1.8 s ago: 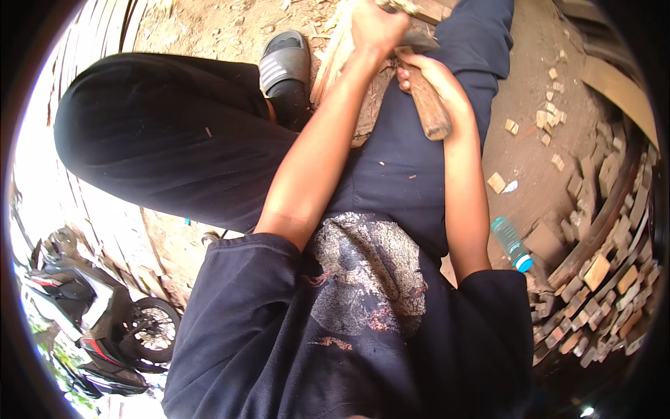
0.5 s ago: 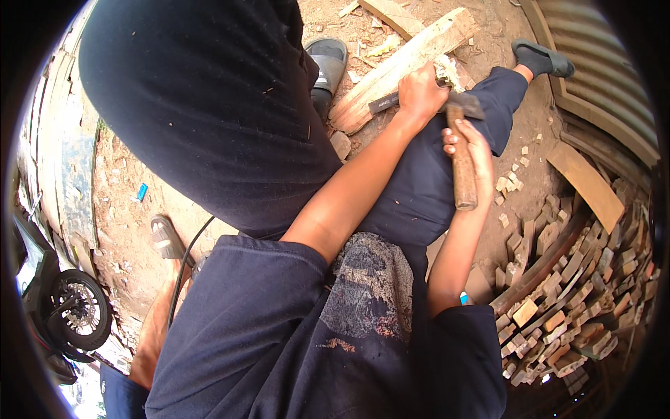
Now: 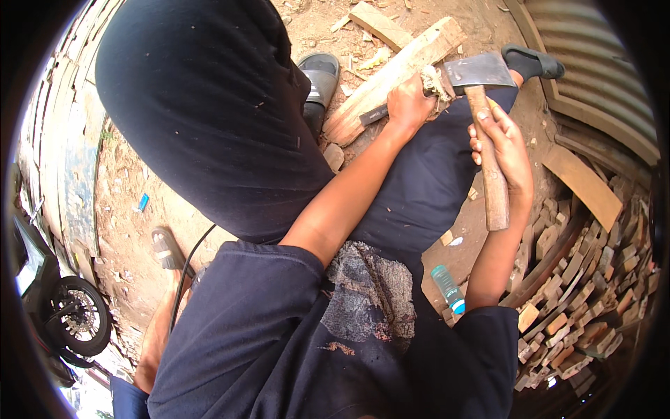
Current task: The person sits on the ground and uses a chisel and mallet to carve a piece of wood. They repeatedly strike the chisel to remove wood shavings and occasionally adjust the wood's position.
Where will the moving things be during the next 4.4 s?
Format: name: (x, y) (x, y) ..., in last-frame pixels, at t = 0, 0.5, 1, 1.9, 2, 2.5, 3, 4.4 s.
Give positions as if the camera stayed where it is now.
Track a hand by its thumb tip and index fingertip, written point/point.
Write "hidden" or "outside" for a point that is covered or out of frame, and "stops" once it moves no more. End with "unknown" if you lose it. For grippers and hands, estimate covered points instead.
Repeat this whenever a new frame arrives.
hatchet with wooden handle: (483, 124) (495, 122) (497, 120) (479, 124) (476, 126) (465, 132) (467, 151) (436, 155)
metal chisel with frayed handle: (404, 102) (404, 104) (404, 106) (403, 107) (402, 109) (391, 114) (414, 108) (416, 102)
left hand: (432, 94)/(420, 88) (436, 99)/(423, 87) (437, 99)/(423, 89) (432, 105)/(422, 91) (431, 107)/(421, 93) (418, 110)/(410, 98) (441, 108)/(433, 94) (443, 103)/(433, 89)
right hand: (480, 112)/(474, 97) (494, 111)/(486, 100) (494, 101)/(491, 97) (473, 112)/(469, 103) (472, 118)/(466, 108) (463, 125)/(456, 115) (464, 129)/(458, 127) (422, 122)/(416, 129)

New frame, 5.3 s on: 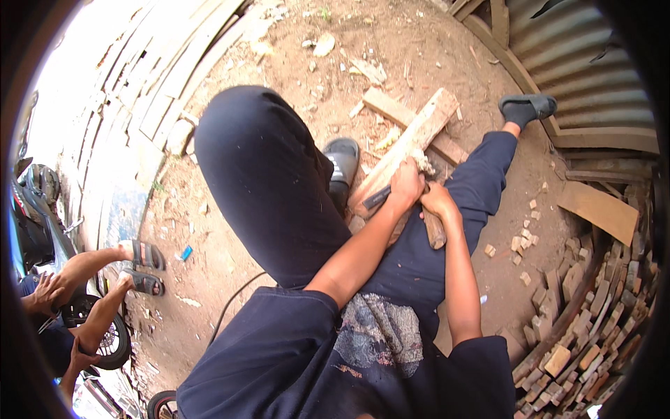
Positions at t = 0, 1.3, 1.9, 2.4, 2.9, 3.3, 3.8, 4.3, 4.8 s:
hatchet with wooden handle: (432, 224) (430, 202) (452, 211) (446, 210) (472, 198) (493, 180) (494, 170) (497, 159) (493, 158)
metal chisel with frayed handle: (400, 184) (417, 160) (433, 175) (428, 167) (428, 160) (426, 158) (425, 155) stops
left hand: (420, 177)/(410, 165) (438, 162)/(426, 155) (448, 176)/(451, 161) (449, 163)/(445, 147) (451, 155)/(444, 144) (450, 151)/(442, 143) (450, 149)/(442, 140) (451, 143)/(439, 138) (448, 135)/(435, 135)
right hand: (424, 194)/(424, 190) (411, 185)/(409, 190) (431, 179)/(428, 184) (428, 176)/(426, 182) (459, 159)/(455, 171) (478, 141)/(478, 158) (480, 131)/(479, 153) (480, 118)/(480, 138) (471, 131)/(472, 141)

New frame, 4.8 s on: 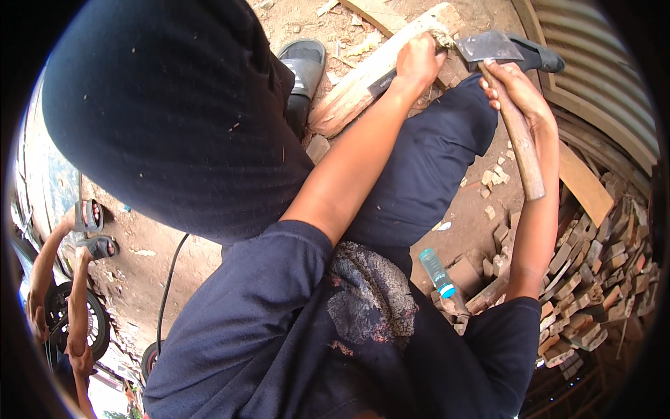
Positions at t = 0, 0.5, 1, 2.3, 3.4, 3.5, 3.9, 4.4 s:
hatchet with wooden handle: (504, 102) (516, 91) (524, 81) (506, 98) (498, 88) (487, 93) (485, 91) (489, 96)
metal chisel with frayed handle: (410, 65) (412, 68) (409, 66) (409, 75) (410, 75) (403, 75) stops
left hand: (445, 54)/(428, 50) (448, 64)/(434, 54) (442, 60)/(428, 50) (441, 68)/(428, 58) (441, 71)/(432, 58) (437, 69)/(429, 55) stops
right hand: (484, 63)/(480, 73) (493, 59)/(492, 67) (510, 52)/(507, 55) (491, 97)/(487, 78) (483, 83)/(487, 70) (478, 89)/(479, 77) (473, 89)/(482, 67) (474, 96)/(477, 75)

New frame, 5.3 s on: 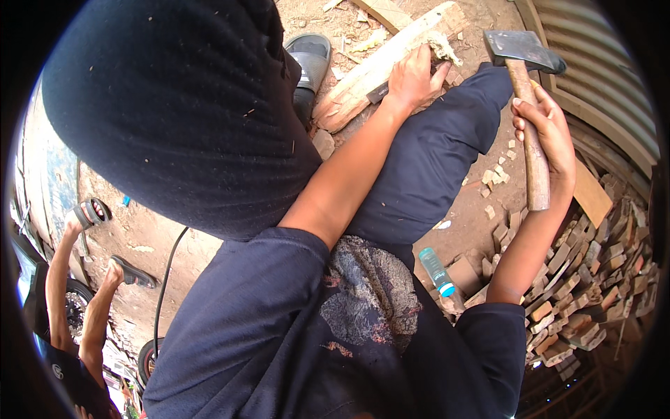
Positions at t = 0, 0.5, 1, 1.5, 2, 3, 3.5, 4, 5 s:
hatchet with wooden handle: (524, 101) (501, 96) (503, 93) (491, 93) (503, 95) (511, 86) (496, 81) (489, 87) (485, 95)
left hand: (447, 66)/(428, 48) (446, 68)/(428, 55) (442, 66)/(428, 52) (440, 68)/(425, 41) (441, 72)/(431, 59) (438, 65)/(426, 50) (438, 65)/(424, 51) (438, 65)/(424, 52) (433, 72)/(420, 58)
right hand: (516, 100)/(515, 78) (489, 99)/(488, 76) (491, 93)/(495, 69) (480, 92)/(482, 67) (491, 97)/(498, 72) (495, 75)/(493, 61) (481, 75)/(488, 61) (475, 85)/(483, 63) (471, 88)/(468, 73)

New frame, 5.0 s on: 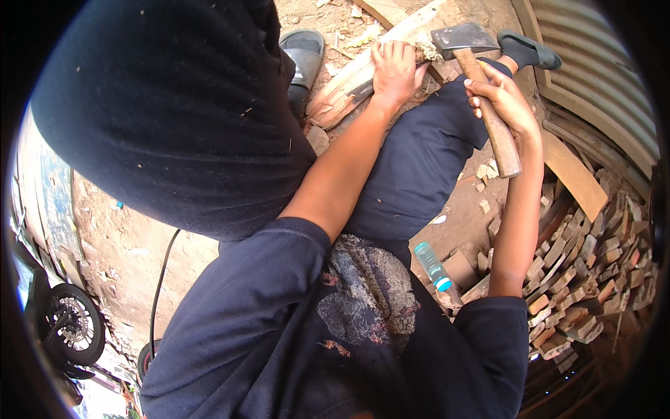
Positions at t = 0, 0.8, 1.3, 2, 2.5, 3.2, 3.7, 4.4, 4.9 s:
hatchet with wooden handle: (479, 88) (467, 95) (467, 100) (524, 114) (502, 94) (498, 88) (477, 89) (489, 81) (486, 81)
metal chisel with frayed handle: (393, 74) (387, 80) (382, 83) (404, 75) (397, 73) (395, 73) (393, 72) (392, 68) (388, 74)
left hand: (426, 66)/(412, 52) (421, 73)/(411, 56) (412, 77)/(406, 60) (435, 74)/(423, 60) (434, 68)/(419, 61) (432, 67)/(416, 61) (430, 64)/(415, 57) (424, 61)/(409, 52) (420, 66)/(406, 58)
right hand: (466, 81)/(462, 66) (454, 96)/(460, 73) (454, 103)/(458, 78) (515, 120)/(518, 95) (491, 93)/(490, 69) (487, 90)/(489, 62) (463, 89)/(467, 64) (477, 73)/(476, 58) (473, 80)/(478, 60)

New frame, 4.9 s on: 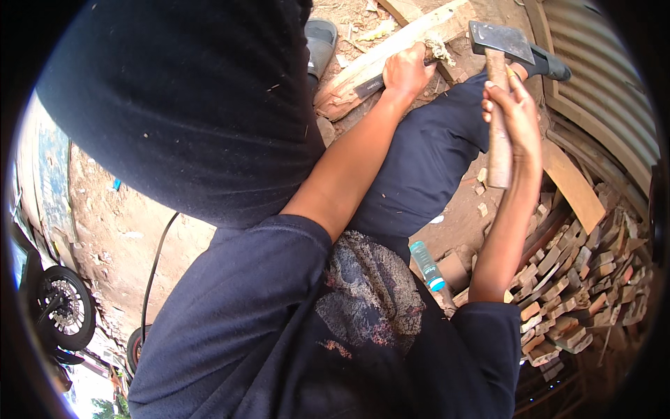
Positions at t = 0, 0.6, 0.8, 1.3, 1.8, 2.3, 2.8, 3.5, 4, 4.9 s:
hatchet with wooden handle: (498, 88) (479, 104) (498, 91) (495, 78) (471, 114) (424, 124) (427, 122) (434, 138) (483, 167) (472, 161)
metal chisel with frayed handle: (400, 71) (394, 75) (393, 72) (394, 76) (406, 79) (374, 61) (364, 60) (395, 50) (406, 45) (412, 57)
left hand: (433, 67)/(420, 57) (425, 68)/(411, 58) (425, 66)/(411, 57) (424, 69)/(412, 60) (441, 71)/(427, 61) (419, 28)/(407, 32) (396, 47)/(387, 55) (417, 50)/(408, 55) (422, 58)/(418, 60) (434, 68)/(435, 67)
right hand: (487, 85)/(493, 66) (468, 102)/(468, 77) (485, 88)/(490, 64) (481, 70)/(485, 56) (467, 106)/(466, 91) (421, 103)/(418, 100) (426, 101)/(417, 97) (440, 103)/(438, 94) (482, 103)/(476, 104) (478, 96)/(468, 93)

